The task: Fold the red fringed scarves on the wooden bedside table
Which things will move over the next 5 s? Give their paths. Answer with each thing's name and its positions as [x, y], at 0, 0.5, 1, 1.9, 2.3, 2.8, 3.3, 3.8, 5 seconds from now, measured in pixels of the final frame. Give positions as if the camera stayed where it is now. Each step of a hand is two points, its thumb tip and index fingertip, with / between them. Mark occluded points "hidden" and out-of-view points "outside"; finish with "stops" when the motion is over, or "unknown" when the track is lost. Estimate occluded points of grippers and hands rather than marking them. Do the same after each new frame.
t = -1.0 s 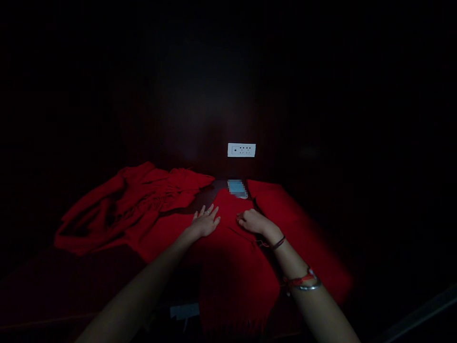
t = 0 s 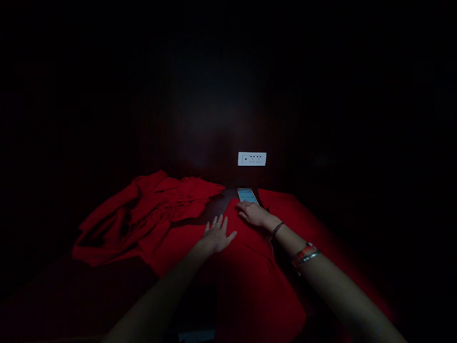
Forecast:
red fringed scarf: [246, 259] [243, 256] [249, 268] [241, 267] [238, 267] [240, 268] [245, 279] [246, 269] [249, 260]
left hand: [237, 231]/[226, 218] [236, 232]/[224, 219] [239, 233]/[232, 219] [212, 218]/[205, 209] [210, 222]/[204, 213] [204, 227]/[201, 215] [224, 243]/[224, 230] [242, 231]/[236, 219] [228, 222]/[221, 215]
right hand: [240, 214]/[236, 208] [226, 207]/[228, 201] [248, 236]/[250, 221] [226, 225]/[227, 212] [226, 224]/[222, 215] [226, 226]/[226, 214] [246, 241]/[245, 229] [249, 231]/[258, 220] [241, 196]/[239, 194]

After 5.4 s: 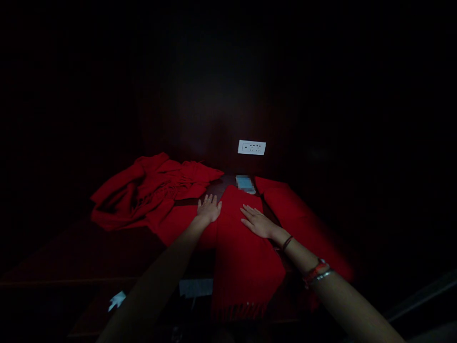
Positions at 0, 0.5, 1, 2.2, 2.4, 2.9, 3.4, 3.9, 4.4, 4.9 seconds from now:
left hand: [221, 202]/[216, 196] [221, 204]/[220, 195] [202, 220]/[203, 210] [212, 227]/[212, 217] [210, 223]/[210, 216] [227, 205]/[226, 197] [228, 208]/[228, 201] [225, 204]/[225, 193] [230, 212]/[226, 197] [223, 210]/[222, 194]
right hand: [241, 221]/[240, 209] [242, 218]/[242, 208] [228, 208]/[227, 200] [221, 194]/[220, 197] [223, 193]/[218, 193] [235, 215]/[237, 205] [242, 207]/[246, 198] [243, 210]/[249, 199] [260, 233]/[262, 220] [259, 228]/[256, 227]

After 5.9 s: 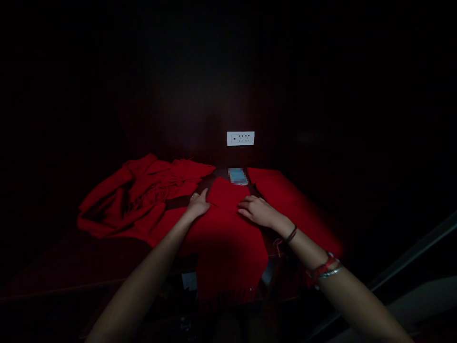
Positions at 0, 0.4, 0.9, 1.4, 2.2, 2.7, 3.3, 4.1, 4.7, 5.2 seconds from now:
red fringed scarf: [227, 236] [225, 236] [226, 237] [225, 234] [222, 229] [222, 232] [216, 231] [235, 217] [231, 231] [230, 230]
left hand: [209, 203]/[206, 188] [208, 201]/[208, 187] [218, 203]/[218, 196] [218, 199]/[219, 195] [219, 180]/[217, 173] [185, 185]/[184, 174] [126, 161]/[125, 161] [183, 190]/[174, 183] [212, 203]/[215, 196] [204, 197]/[208, 191]
right hand: [238, 212]/[236, 207] [230, 213]/[227, 203] [237, 207]/[235, 198] [227, 198]/[230, 189] [229, 198]/[231, 189] [229, 198]/[230, 189] [206, 187]/[203, 183] [307, 148]/[307, 137] [251, 202]/[247, 200] [256, 193]/[256, 191]

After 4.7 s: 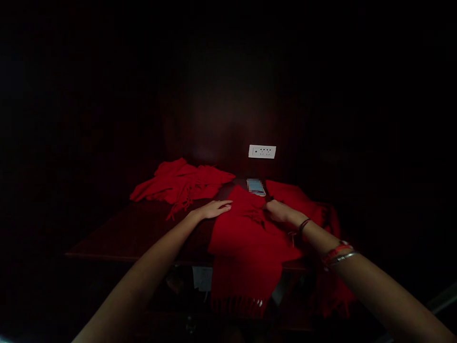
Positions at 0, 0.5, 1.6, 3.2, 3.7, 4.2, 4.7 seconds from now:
red fringed scarf: [246, 238] [246, 237] [249, 235] [235, 234] [235, 231] [236, 235] [237, 231]
left hand: [231, 208]/[234, 202] [224, 201]/[228, 197] [226, 211]/[229, 199] [231, 223]/[236, 211] [232, 221]/[237, 211] [232, 222]/[236, 210] [230, 215]/[232, 207]
right hand: [267, 213]/[263, 210] [274, 204]/[274, 202] [279, 219]/[274, 221] [330, 225]/[323, 224] [336, 204]/[344, 212] [248, 224]/[247, 217] [260, 212]/[263, 212]

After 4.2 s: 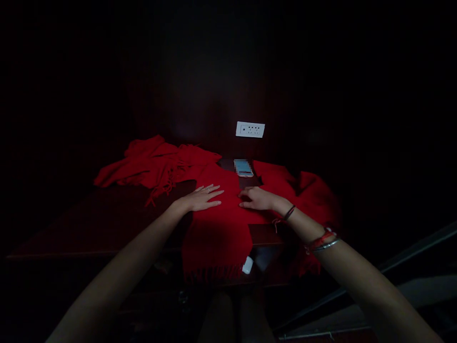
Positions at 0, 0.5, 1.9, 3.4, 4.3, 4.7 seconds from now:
left hand: [220, 204]/[224, 192] [218, 198]/[219, 189] [212, 190]/[216, 181] [222, 221]/[229, 204] [213, 214]/[218, 215] [223, 217]/[226, 216]
right hand: [237, 205]/[235, 199] [248, 193]/[251, 193] [249, 190]/[245, 190] [258, 214]/[253, 213] [260, 222]/[254, 219] [264, 218]/[257, 215]

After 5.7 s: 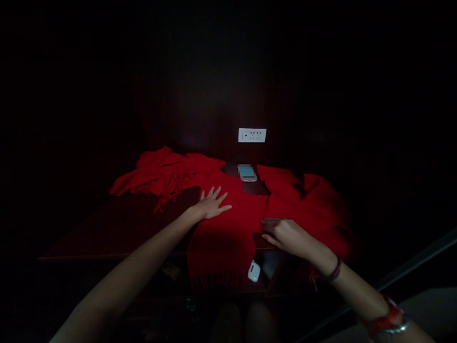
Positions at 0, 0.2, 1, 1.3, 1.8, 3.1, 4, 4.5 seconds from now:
red fringed scarf: [232, 219] [230, 219] [228, 223] [229, 221] [226, 221] [225, 211] [222, 211] [221, 212]
left hand: [230, 210]/[227, 195] [230, 207]/[228, 194] [226, 206]/[223, 193] [224, 205]/[222, 193] [212, 225]/[216, 215] [199, 209]/[204, 199] [198, 208]/[200, 198] [202, 201]/[206, 193]
right hand: [267, 233]/[261, 230] [246, 212]/[242, 206] [230, 204]/[232, 194] [248, 202]/[251, 193] [232, 208]/[230, 200] [238, 177]/[238, 176] [237, 186]/[237, 181] [244, 197]/[239, 185]

